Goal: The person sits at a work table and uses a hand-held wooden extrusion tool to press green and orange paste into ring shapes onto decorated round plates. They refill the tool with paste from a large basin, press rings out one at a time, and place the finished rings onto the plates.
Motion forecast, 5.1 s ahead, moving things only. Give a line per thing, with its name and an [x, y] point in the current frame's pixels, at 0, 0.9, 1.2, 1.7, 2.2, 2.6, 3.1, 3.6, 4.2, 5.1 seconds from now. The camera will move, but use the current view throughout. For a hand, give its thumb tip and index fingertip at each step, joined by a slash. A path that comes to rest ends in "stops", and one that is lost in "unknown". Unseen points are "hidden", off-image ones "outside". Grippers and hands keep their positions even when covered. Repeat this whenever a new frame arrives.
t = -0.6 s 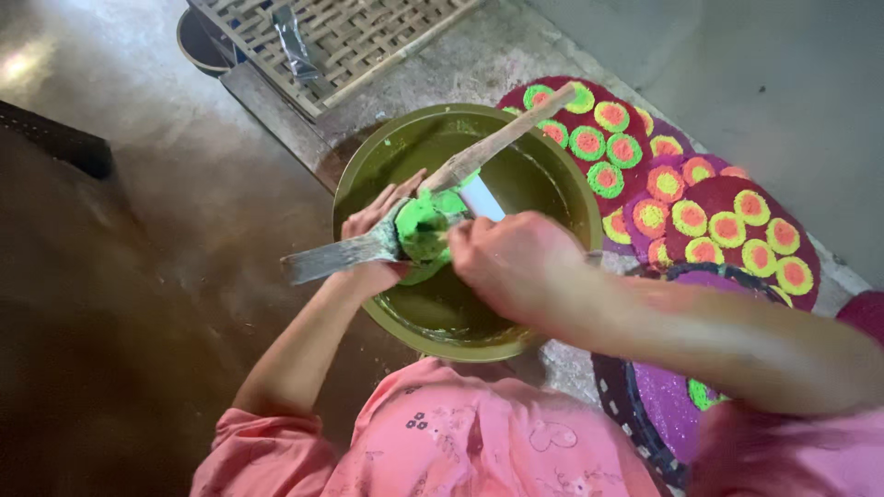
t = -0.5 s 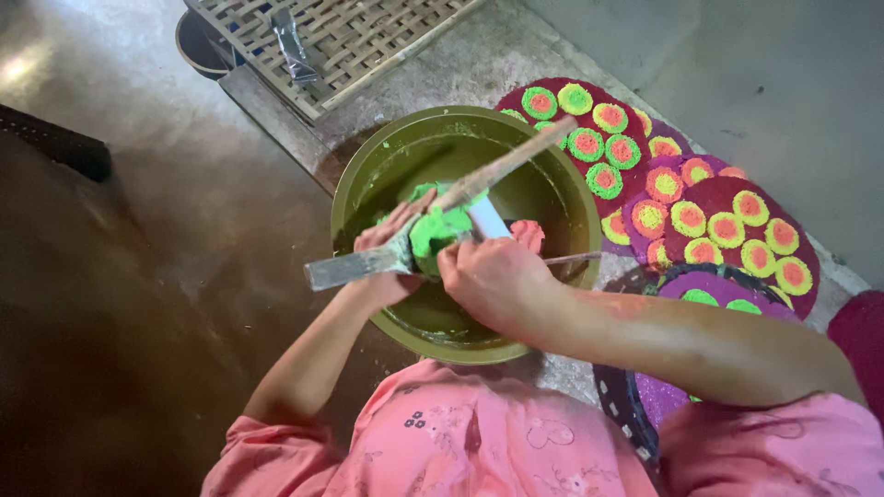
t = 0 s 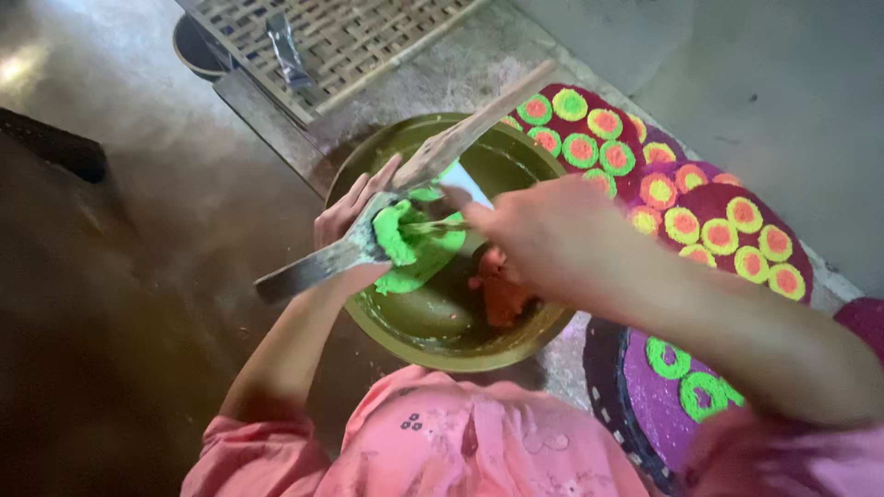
wooden extrusion press with white plunger and brass barrel: [394, 218] [376, 174] [338, 150] [519, 249] [599, 439] [749, 478] outside outside outside outside
round dark-rimmed tray with purple mat and green rings: [691, 387] [691, 387] [691, 387] [691, 387] [691, 387] [691, 387] [720, 407] [743, 405] stops
thin flat scraping stick: [442, 225] [462, 207] [434, 251] [409, 263] [384, 275] stops
small clump of green paste: [396, 232] [433, 178] [388, 225] [448, 232] hidden hidden hidden hidden hidden hidden
left hand: [404, 227]/[401, 167] [399, 192]/[390, 168] [355, 169]/[328, 129] [477, 315]/[498, 277] [574, 435]/[579, 395] outside/[782, 444] [611, 392]/[604, 341] [773, 385]/[775, 353] [784, 391]/[811, 402] [788, 367]/[802, 382]
right hand: [512, 284]/[499, 234] [476, 224]/[462, 192] [450, 263]/[429, 241] [591, 204]/[551, 140] outside outside outside outside outside outside

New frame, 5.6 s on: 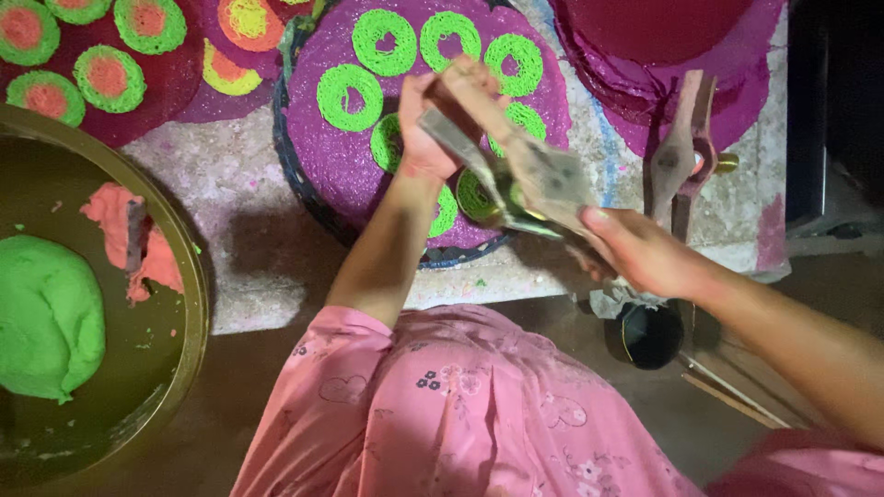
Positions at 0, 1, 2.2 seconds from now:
wooden extrusion press with white plunger and brass barrel: [532, 186] [689, 221] [434, 213]
thin white ring mould: [482, 195] [339, 170] [358, 228]
left hand: [424, 66]/[455, 77] [365, 206]/[307, 119] [223, 129]/[297, 88]
right hand: [593, 211]/[583, 256] [742, 297]/[639, 254] [503, 193]/[486, 245]

